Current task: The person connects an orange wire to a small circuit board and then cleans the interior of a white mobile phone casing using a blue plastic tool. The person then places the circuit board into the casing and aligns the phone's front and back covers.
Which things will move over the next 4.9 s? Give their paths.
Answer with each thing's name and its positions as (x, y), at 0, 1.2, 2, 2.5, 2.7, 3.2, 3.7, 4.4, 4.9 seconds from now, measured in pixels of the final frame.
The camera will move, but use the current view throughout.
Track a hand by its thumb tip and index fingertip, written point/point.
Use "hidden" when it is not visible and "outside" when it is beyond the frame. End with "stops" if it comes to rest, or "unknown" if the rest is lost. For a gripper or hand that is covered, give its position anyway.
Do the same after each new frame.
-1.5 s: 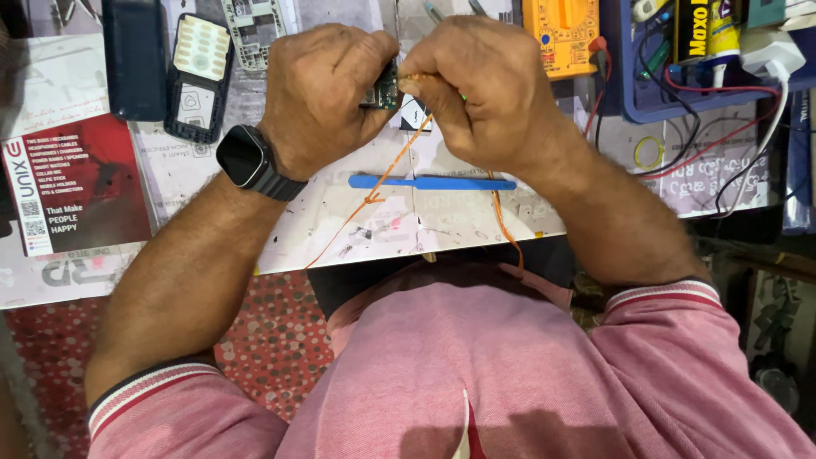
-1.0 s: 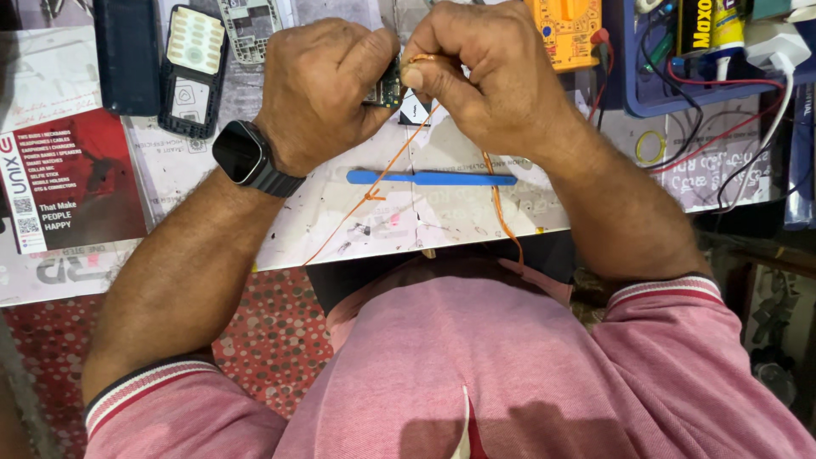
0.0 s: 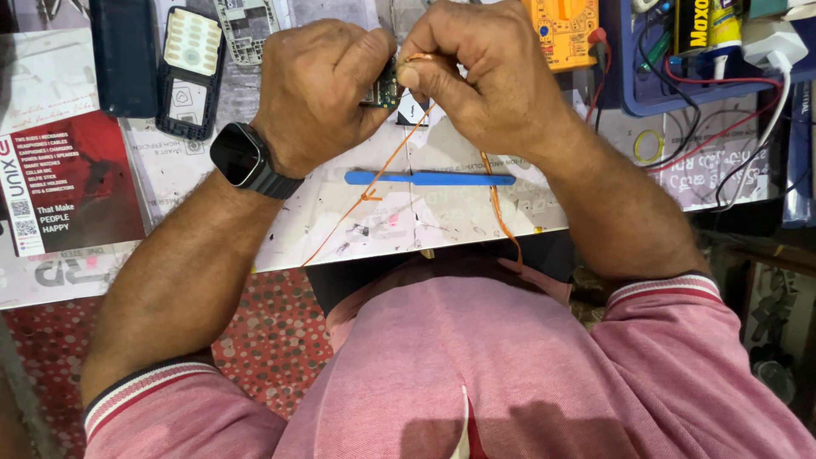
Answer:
small phone circuit board with screen: (383, 84) (384, 85) (383, 85) (382, 88) (385, 90) (359, 63) (209, 73) (307, 165) (281, 119)
orange wire: (383, 171) (381, 172) (382, 173) (384, 173) (383, 174) (362, 162) (365, 231) (412, 174) (436, 241)
left hand: (392, 71)/(377, 56) (395, 73)/(374, 59) (394, 71)/(371, 62) (397, 77)/(376, 57) (397, 78)/(378, 58) (378, 49)/(363, 33) (226, 41)/(209, 28) (340, 125)/(308, 123) (187, 79)/(267, 64)
right hand: (405, 70)/(424, 74) (412, 70)/(424, 71) (403, 68)/(422, 72) (403, 79)/(424, 84) (405, 74)/(418, 83) (410, 36)/(411, 50) (415, 147)/(416, 136) (445, 213)/(442, 193) (377, 143)/(359, 111)

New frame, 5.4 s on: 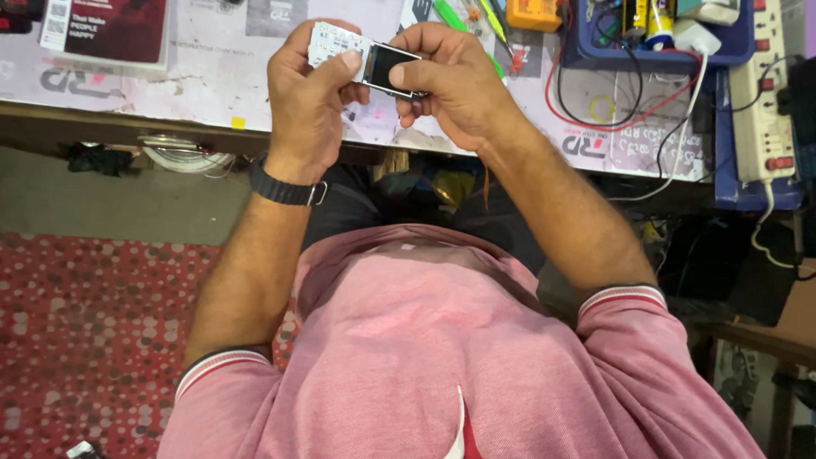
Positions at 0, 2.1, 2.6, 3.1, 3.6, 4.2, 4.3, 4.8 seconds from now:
small phone circuit board with screen: (365, 60) outside stops
blue plastic brush: hidden (435, 12) outside outside outside outside (404, 24) (408, 47)
white phone casing frame: hidden (341, 11) (365, 10) (365, 8) (367, 8) (366, 24) (367, 29) (359, 62)
left hand: (351, 55)/(352, 37) outside outside outside outside outside/(414, 3) outside/(414, 13) outside/(410, 33)
right hand: (397, 71)/(391, 58) (432, 30)/(427, 25) outside outside (430, 4)/outside (430, 11)/outside (427, 23)/outside (423, 58)/(404, 32)

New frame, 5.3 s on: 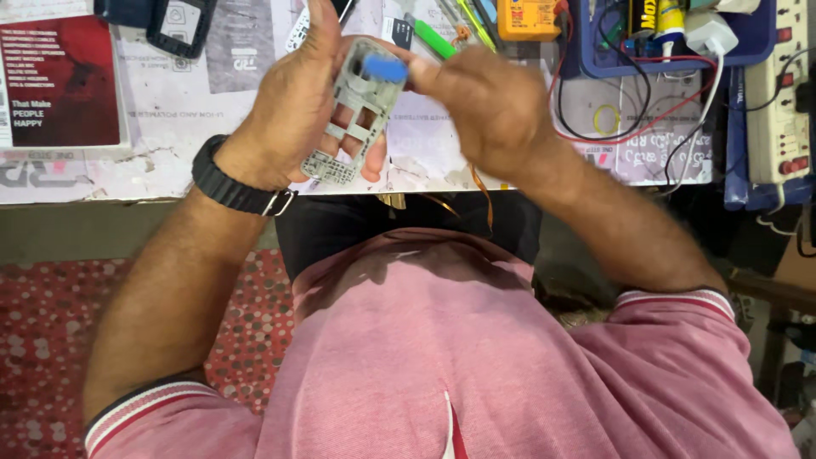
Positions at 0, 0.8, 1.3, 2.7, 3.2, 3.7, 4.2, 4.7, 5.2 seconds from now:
blue plastic brush: (416, 74) (401, 61) (393, 98) (388, 96) (387, 104) (382, 123) (375, 128) (369, 116) (355, 116)
white phone casing frame: (354, 112) (354, 100) (344, 111) (346, 110) (347, 123) (350, 121) (351, 119) (348, 103) (349, 95)
left hand: (314, 3)/(418, 77) (348, 30)/(386, 92) (335, 33)/(387, 86) (322, 22)/(402, 56) (296, 12)/(407, 78) (315, 21)/(408, 87) (307, 17)/(404, 82) outside/(405, 77) (349, 28)/(393, 81)
right hand: (439, 80)/(412, 63) (438, 84)/(408, 69) (430, 101)/(404, 89) (431, 89)/(393, 88) (420, 93)/(391, 95) (414, 113)/(389, 113) (411, 110)/(378, 115) (407, 105)/(382, 108) (402, 99)/(365, 109)

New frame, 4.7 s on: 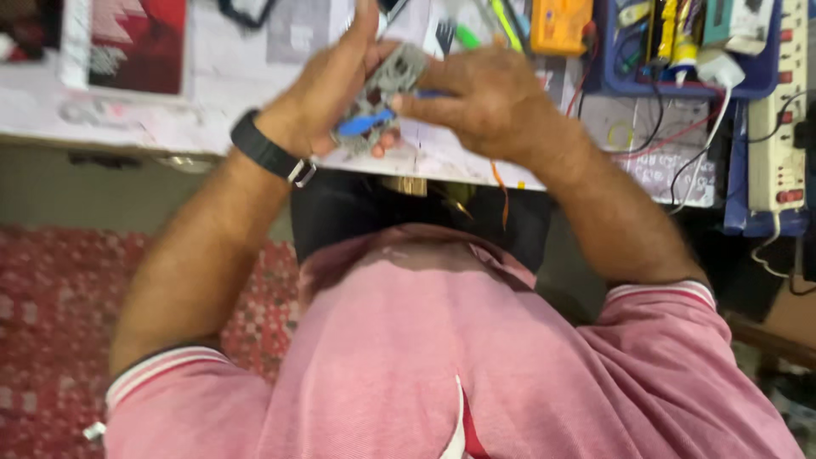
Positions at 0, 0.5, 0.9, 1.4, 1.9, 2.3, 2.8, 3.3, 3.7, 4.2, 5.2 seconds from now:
blue plastic brush: (396, 111) (387, 106) (396, 112) (383, 126) (389, 121) (405, 128) (413, 103) (422, 88) (426, 83) (428, 63) (377, 129)
white phone casing frame: (380, 97) (379, 92) (370, 83) (367, 76) (359, 68) (356, 70) (357, 70) (356, 84) (353, 87) (352, 102) (354, 78)
left hand: outside/(431, 80) (387, 32)/(420, 83) (380, 34)/(396, 75) (356, 22)/(386, 53) (353, 15)/(384, 49) (351, 8)/(393, 50) (341, 4)/(391, 54) (342, 13)/(389, 61) outside/(385, 66) (302, 1)/(400, 88) (331, 7)/(396, 61)
right hand: (431, 104)/(410, 104) (429, 96)/(397, 100) (425, 113)/(393, 105) (415, 131)/(394, 116) (412, 129)/(392, 115) (432, 126)/(406, 113) (454, 90)/(426, 83) (450, 84)/(428, 83) (469, 72)/(441, 67) (457, 67)/(434, 62) (414, 130)/(386, 118)

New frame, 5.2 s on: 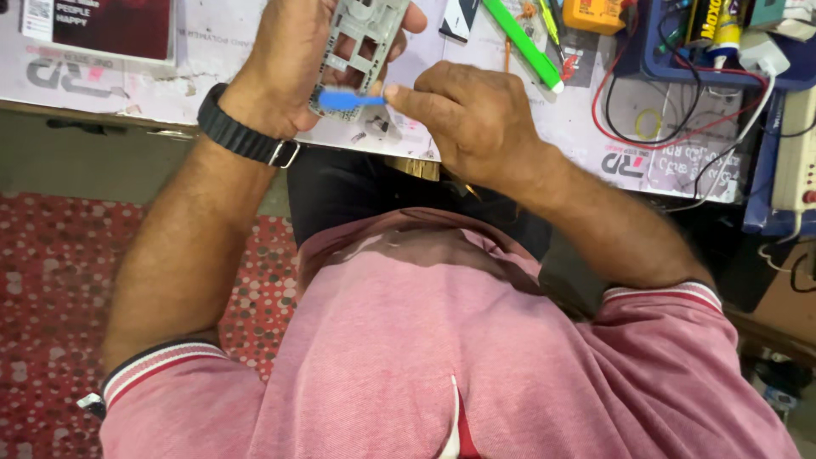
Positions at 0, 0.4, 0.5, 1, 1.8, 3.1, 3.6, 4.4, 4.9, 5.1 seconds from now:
blue plastic brush: (385, 99) (407, 89) (404, 89) outside (443, 21) (406, 70) (378, 28) (428, 44) (442, 3) (437, 8)
white phone casing frame: (361, 41) (361, 49) (359, 46) (352, 43) (318, 14) (340, 2) (348, 30) (358, 53) stops
left hand: outside/(408, 23) outside/(407, 24) outside/(404, 30) outside/(403, 22) outside outside outside (367, 12)/outside outside outside
right hand: (425, 102)/(395, 87) (433, 94)/(410, 84) (441, 82)/(418, 72) (463, 29)/(447, 3) (460, 42)/(449, 18) (435, 91)/(429, 47) (398, 66)/(391, 15) (453, 64)/(450, 19) (461, 53)/(449, 15) (460, 51)/(443, 14)

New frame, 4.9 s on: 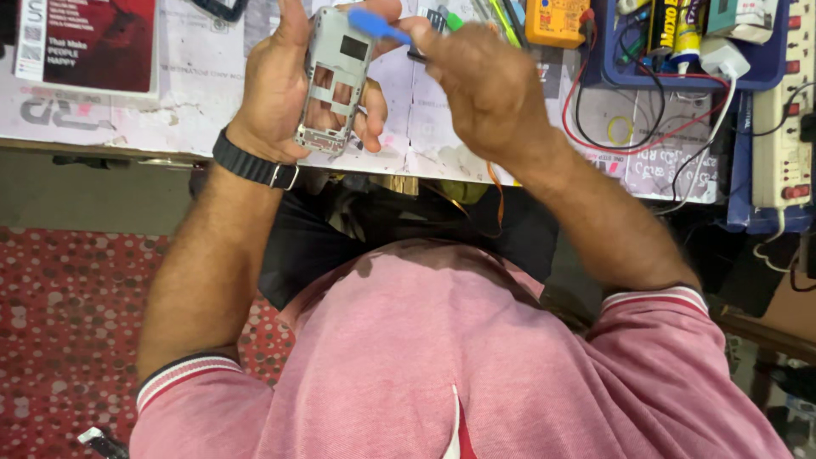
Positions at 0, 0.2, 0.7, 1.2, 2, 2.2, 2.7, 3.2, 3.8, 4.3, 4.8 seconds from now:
blue plastic brush: (407, 38) (404, 42) (396, 79) (368, 122) (381, 52) (385, 57) (399, 47) (411, 47) (406, 43) (407, 68) (394, 82)
white phone casing frame: (335, 80) (335, 82) (339, 81) (330, 75) (347, 74) (349, 79) (348, 93) (346, 87) (346, 81) stops
left hand: outside/(394, 14) outside/(397, 15) (327, 13)/(375, 60) (305, 2)/(325, 26) outside/(376, 29) outside/(394, 31) outside/(399, 60) outside/(384, 56) outside/(381, 47) outside/(377, 44) outside/(387, 33)
right hand: (430, 79)/(412, 48) (429, 78)/(407, 47) (438, 94)/(414, 74) (394, 127)/(378, 102) (420, 66)/(394, 35) (431, 62)/(394, 38) (425, 60)/(401, 33) (433, 65)/(414, 35) (422, 72)/(412, 40) (430, 80)/(413, 52) (423, 85)/(405, 63)

